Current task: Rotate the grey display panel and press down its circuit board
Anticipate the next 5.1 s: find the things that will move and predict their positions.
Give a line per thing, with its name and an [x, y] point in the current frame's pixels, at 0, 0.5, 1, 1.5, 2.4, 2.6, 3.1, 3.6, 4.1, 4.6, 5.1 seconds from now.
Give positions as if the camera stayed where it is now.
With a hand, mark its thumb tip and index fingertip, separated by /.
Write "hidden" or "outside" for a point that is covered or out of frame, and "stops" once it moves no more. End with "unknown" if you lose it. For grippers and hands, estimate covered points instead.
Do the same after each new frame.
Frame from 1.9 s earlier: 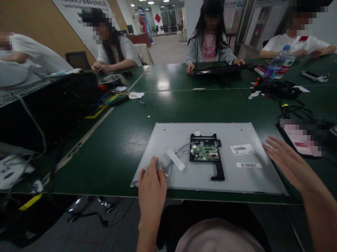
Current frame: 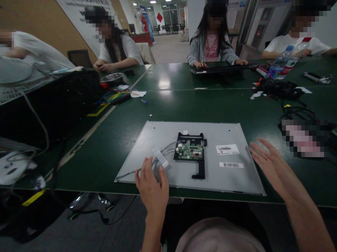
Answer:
grey display panel: [192, 157] [191, 157] [188, 157] [186, 156] [180, 155] [181, 155] [180, 155] [179, 156] [171, 155] [171, 155] [170, 158]
green circuit board in black bracket with grey cables: [190, 149] [190, 149] [190, 149] [190, 149] [190, 149] [190, 149] [190, 149] [190, 149] [190, 149] [181, 146] [170, 151]
left hand: [161, 169]/[154, 157] [154, 162]/[141, 151] [151, 161]/[141, 153] [150, 160]/[141, 154] [143, 158]/[137, 155] [143, 157]/[137, 155] [141, 157]/[136, 155] [141, 158]/[135, 155] [132, 158]/[128, 157] [182, 160]/[177, 147] [177, 159]/[172, 148]
right hand: [264, 151]/[259, 140] [258, 153]/[257, 140] [252, 152]/[252, 140] [245, 157]/[247, 140] [232, 165]/[229, 147] [231, 165]/[228, 146] [233, 164]/[232, 144] [233, 163]/[231, 144] [215, 172]/[211, 154] [213, 174]/[208, 157] [212, 180]/[208, 162]

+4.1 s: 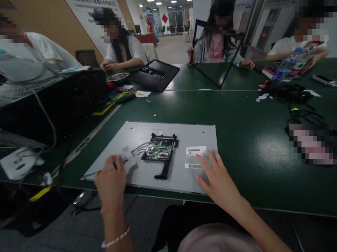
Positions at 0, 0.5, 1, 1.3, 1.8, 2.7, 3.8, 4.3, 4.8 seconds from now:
grey display panel: [163, 156] [164, 156] [162, 160] [157, 160] [156, 156] stops
green circuit board in black bracket with grey cables: [161, 149] [161, 149] [154, 152] [147, 151] [107, 133] [131, 151] [136, 145] stops
short white tape piece: [160, 133] [160, 133] [160, 133] [160, 133] hidden hidden [115, 122] [110, 123] [106, 124]
left hand: [121, 158]/[118, 157] [167, 162]/[163, 149] [164, 162]/[159, 150] [157, 162]/[153, 150] [110, 142]/[108, 136] [117, 169]/[116, 165] [118, 124]/[115, 120] [126, 118]/[124, 121] [108, 127]/[101, 133]
right hand: [200, 176]/[197, 157] [198, 178]/[196, 160] [196, 184]/[194, 165] [186, 189]/[186, 167] [184, 188]/[185, 166] unknown

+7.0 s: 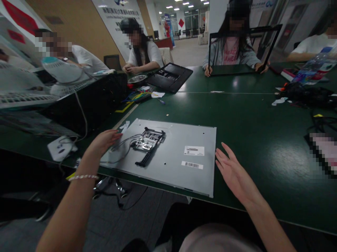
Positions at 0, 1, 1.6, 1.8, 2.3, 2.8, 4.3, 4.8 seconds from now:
grey display panel: [168, 154] [172, 155] [180, 157] [183, 157] [190, 159] [196, 160] [212, 164] [217, 165]
left hand: [118, 133]/[119, 132] [119, 133]/[122, 131] [126, 132]/[129, 130] [128, 132]/[132, 130] [135, 134]/[138, 131] [142, 137]/[144, 134] [156, 143]/[158, 139] [158, 145]/[161, 140]
right hand: [223, 158]/[223, 143] [243, 159]/[237, 143] [253, 162]/[246, 145] [256, 161]/[249, 146] [256, 162]/[243, 153] [270, 162]/[265, 154] [287, 165]/[290, 156] unknown

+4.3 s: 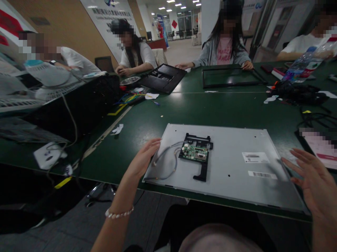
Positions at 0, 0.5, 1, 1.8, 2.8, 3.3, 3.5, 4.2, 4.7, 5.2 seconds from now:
grey display panel: [219, 164] [224, 165] [229, 164] stops
green circuit board in black bracket with grey cables: [196, 150] [196, 150] [196, 150] [196, 150] [205, 156] [219, 160] [222, 157] [231, 149] [228, 151] [225, 150]
left hand: [161, 145]/[162, 141] [164, 147]/[166, 142] [169, 148]/[171, 143] [178, 152]/[177, 141] [193, 163]/[199, 148] [208, 170]/[210, 151] [210, 170]/[212, 150] [215, 165]/[217, 146] [213, 167]/[216, 146] [213, 166]/[215, 145]

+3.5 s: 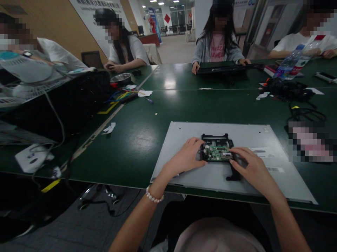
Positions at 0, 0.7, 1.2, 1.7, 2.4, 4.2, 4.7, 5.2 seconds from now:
green circuit board in black bracket with grey cables: [216, 150] [224, 142] [221, 144] [219, 143] [218, 141] [212, 141] [221, 148] [230, 142]
short white tape piece: [113, 125] [113, 125] [113, 125] [113, 125] [113, 125] hidden [197, 122] [214, 130]
right hand: [233, 160]/[229, 152] [237, 158]/[234, 150] [236, 159]/[233, 150] [235, 158]/[232, 149] [234, 157]/[231, 149] [232, 157]/[228, 149] [237, 160]/[233, 152] [240, 157]/[236, 149]

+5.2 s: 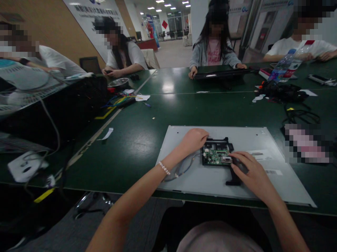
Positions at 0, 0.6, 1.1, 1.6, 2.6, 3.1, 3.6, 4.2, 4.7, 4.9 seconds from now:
green circuit board in black bracket with grey cables: [217, 154] [212, 150] [213, 148] [212, 148] [215, 151] [212, 155] [214, 157] stops
long white tape strip: [107, 134] [107, 134] [107, 134] [107, 134] [107, 134] [106, 135] [104, 136] [171, 158] [185, 169] [185, 167]
left hand: [206, 137]/[209, 138] [205, 137]/[206, 138] [207, 136]/[207, 136] [206, 136]/[206, 137] [185, 127]/[186, 127] unknown
right hand: [233, 165]/[229, 156] [227, 160]/[223, 151] [227, 157]/[224, 150] [227, 158]/[224, 150] [233, 159]/[230, 150] [230, 164]/[227, 154] [233, 166]/[229, 156] [231, 171]/[224, 159] [200, 193]/[187, 185] [198, 192]/[187, 185]

